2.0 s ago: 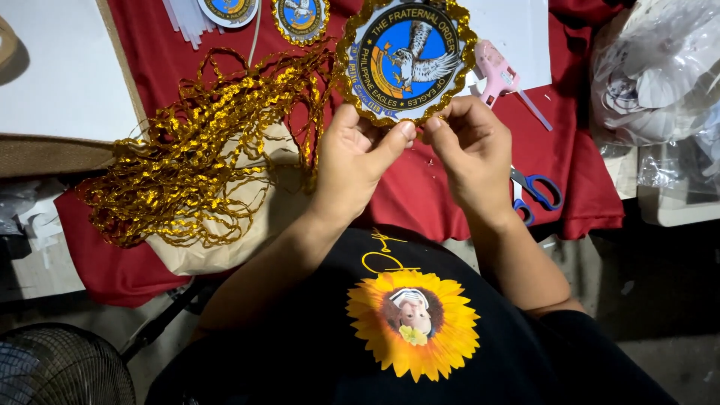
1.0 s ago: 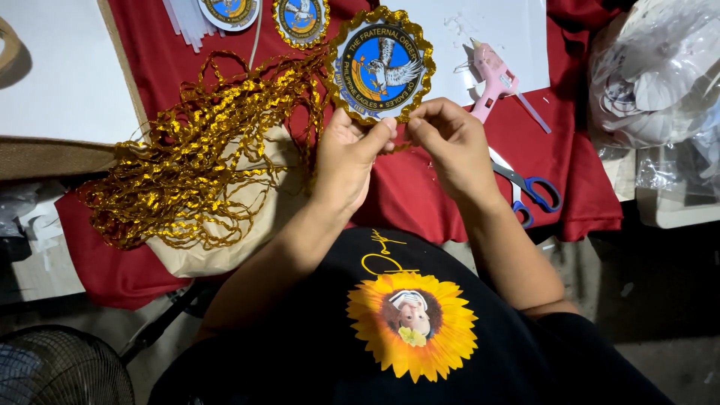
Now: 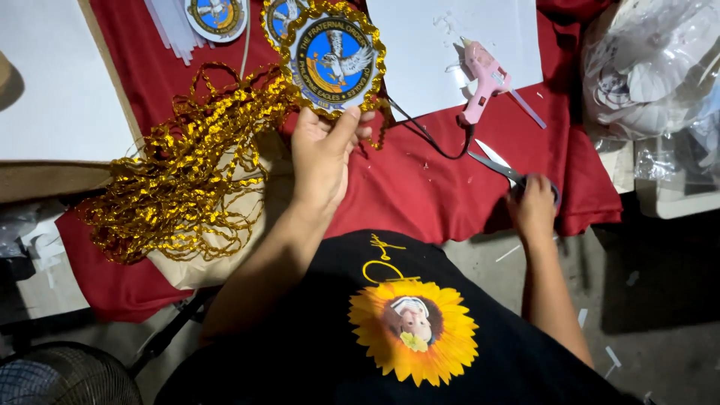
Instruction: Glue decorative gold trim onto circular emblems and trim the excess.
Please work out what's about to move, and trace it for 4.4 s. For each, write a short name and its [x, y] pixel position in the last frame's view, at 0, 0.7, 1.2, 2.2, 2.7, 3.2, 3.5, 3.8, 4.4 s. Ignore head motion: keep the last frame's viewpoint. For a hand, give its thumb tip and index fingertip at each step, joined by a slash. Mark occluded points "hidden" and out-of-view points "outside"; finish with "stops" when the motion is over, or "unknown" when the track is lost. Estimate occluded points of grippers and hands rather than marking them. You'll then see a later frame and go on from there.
round eagle emblem with gold trim: [334, 60] [391, 50] [444, 58] [313, 48] [339, 62] [344, 65] [343, 62] [346, 59] [396, 46]
blue-handled scissors: [512, 177] [510, 170] [538, 180] [394, 193] [409, 176] [416, 165] [419, 156] [424, 157] [412, 173]
left hand: [354, 109]/[349, 97] [404, 112]/[396, 94] [448, 118]/[442, 102] [351, 125]/[334, 108] [375, 135]/[374, 120] [386, 138]/[383, 125] [382, 137]/[374, 111] [380, 133]/[371, 108] [379, 121]/[371, 106]
right hand: [508, 193]/[532, 177] [515, 202]/[533, 175] [498, 214]/[528, 169] [382, 255]/[382, 167] [396, 236]/[398, 139] [398, 226]/[410, 122] [403, 219]/[419, 126] [409, 221]/[421, 133] [415, 240]/[399, 156]

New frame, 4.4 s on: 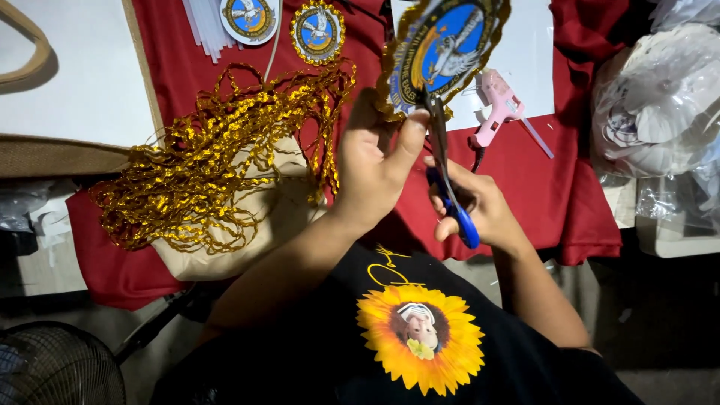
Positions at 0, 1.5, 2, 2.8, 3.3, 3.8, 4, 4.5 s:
round eagle emblem with gold trim: [446, 51] [431, 47] [394, 45] [401, 74] [402, 84] [401, 87] [399, 96] [367, 107]
blue-handled scissors: [443, 174] [439, 169] [499, 174] [508, 184] stops
left hand: [420, 120]/[413, 106] [416, 120]/[406, 112] [378, 102]/[378, 96] [400, 122]/[398, 116] [406, 135]/[410, 137] [405, 134]/[405, 131] [399, 139]/[399, 137] [373, 132]/[370, 137]
right hand: [437, 242]/[426, 161] [426, 234]/[421, 152] [463, 193]/[498, 151] [428, 130]/[425, 123] [431, 126]/[426, 127] [420, 132]/[418, 130] [420, 135]/[418, 138] [510, 133]/[511, 139]

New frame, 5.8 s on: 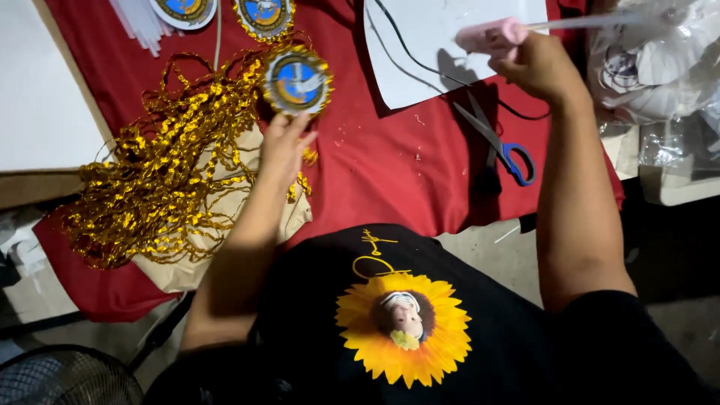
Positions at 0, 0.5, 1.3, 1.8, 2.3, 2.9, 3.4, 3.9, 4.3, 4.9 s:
round eagle emblem with gold trim: [297, 83] [337, 106] [339, 96] stops
pink hot glue gun: [495, 38] [520, 31] [402, 113] [400, 112] [389, 113] [379, 113] [379, 113] [381, 115] [382, 114] [480, 74]
left hand: [303, 114]/[304, 106] [338, 132]/[338, 137] [353, 130]/[349, 122] [354, 132]/[349, 125] [348, 127]/[347, 120] stops
right hand: [499, 67]/[501, 56] [509, 41]/[511, 25] [414, 127]/[413, 121] [410, 125]/[410, 118] [398, 125]/[402, 116] [391, 125]/[398, 114] [391, 125]/[399, 115] [393, 126]/[402, 118] [391, 128]/[410, 122] [485, 83]/[471, 77]

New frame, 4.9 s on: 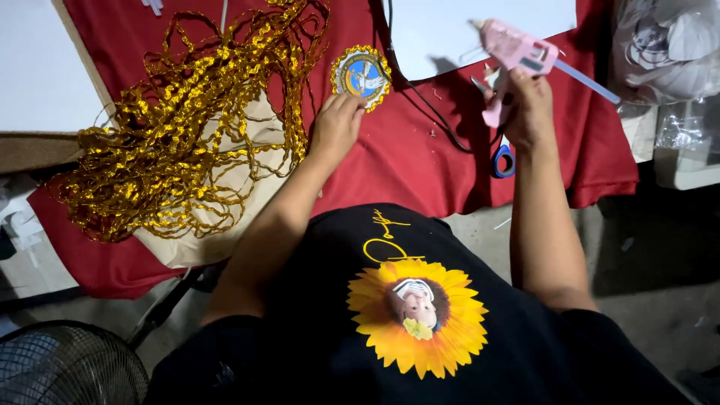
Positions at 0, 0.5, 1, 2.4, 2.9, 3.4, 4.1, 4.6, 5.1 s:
round eagle emblem with gold trim: [361, 78] [361, 78] [361, 78] [371, 53] [345, 45] [355, 62] [342, 28] [343, 26] [341, 14]
pink hot glue gun: [518, 56] [516, 39] [520, 39] outside stops
left hand: [361, 108]/[362, 102] [358, 126]/[370, 108] [361, 131]/[372, 111] [332, 54]/[306, 25] [316, 68]/[280, 19] [324, 84]/[295, 33] [313, 62]/[287, 12] [310, 53]/outside [290, 44]/outside
right hand: [514, 69]/[498, 62] [507, 57]/[506, 50] [508, 55]/[517, 42] [432, 66]/[410, 71] [402, 52]/[389, 64] [393, 6]/[375, 23] [410, 15]/outside [329, 80]/[337, 1] outside/[431, 36]

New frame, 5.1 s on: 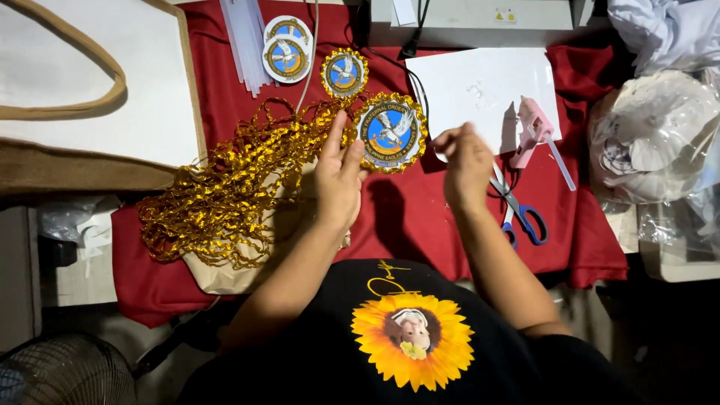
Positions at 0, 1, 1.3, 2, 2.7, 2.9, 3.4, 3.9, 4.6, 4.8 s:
round eagle emblem with gold trim: [389, 132] [404, 135] [406, 137] [389, 137] [395, 135] [396, 135] [385, 126] [401, 134] [425, 131] [431, 128]
left hand: [360, 143]/[343, 114] [376, 149]/[363, 117] [382, 151]/[368, 120] [363, 148]/[350, 119] [366, 146]/[357, 118] [367, 146]/[358, 117] [354, 138]/[342, 110] [351, 138]/[338, 108] [381, 153]/[384, 145] [359, 142]/[363, 142]
right hand: [468, 127]/[451, 149] [418, 140]/[413, 137] [436, 128]/[416, 129] [551, 103]/[526, 111] [456, 142]/[440, 132] [433, 142]/[427, 144] [469, 151]/[472, 131] [421, 157]/[417, 162] [443, 155]/[437, 157] [450, 153]/[442, 156]

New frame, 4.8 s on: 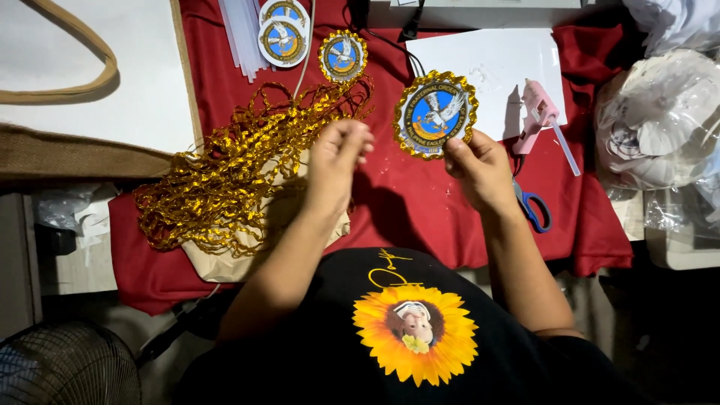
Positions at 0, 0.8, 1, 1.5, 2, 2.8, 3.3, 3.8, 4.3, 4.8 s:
round eagle emblem with gold trim: [435, 115] [433, 108] [446, 103] [434, 110] [430, 108] [432, 110] [400, 114] [394, 124] [301, 104] [381, 145]
left hand: [359, 130]/[363, 130] [390, 144]/[383, 142] [320, 123]/[323, 121] [242, 105]/[234, 120] [336, 134]/[345, 123] [338, 144]/[337, 158] [370, 132]/[369, 138] [366, 137]/[367, 140] [310, 130]/[328, 119] [367, 156]/[367, 148]
right hand: [455, 141]/[446, 144] [453, 136]/[446, 139] [463, 133]/[456, 137] [453, 138]/[445, 140] [451, 139]/[444, 141] [452, 142]/[447, 146] [475, 127]/[468, 141] [430, 135]/[422, 133] [516, 123]/[515, 134] [402, 146]/[401, 124]

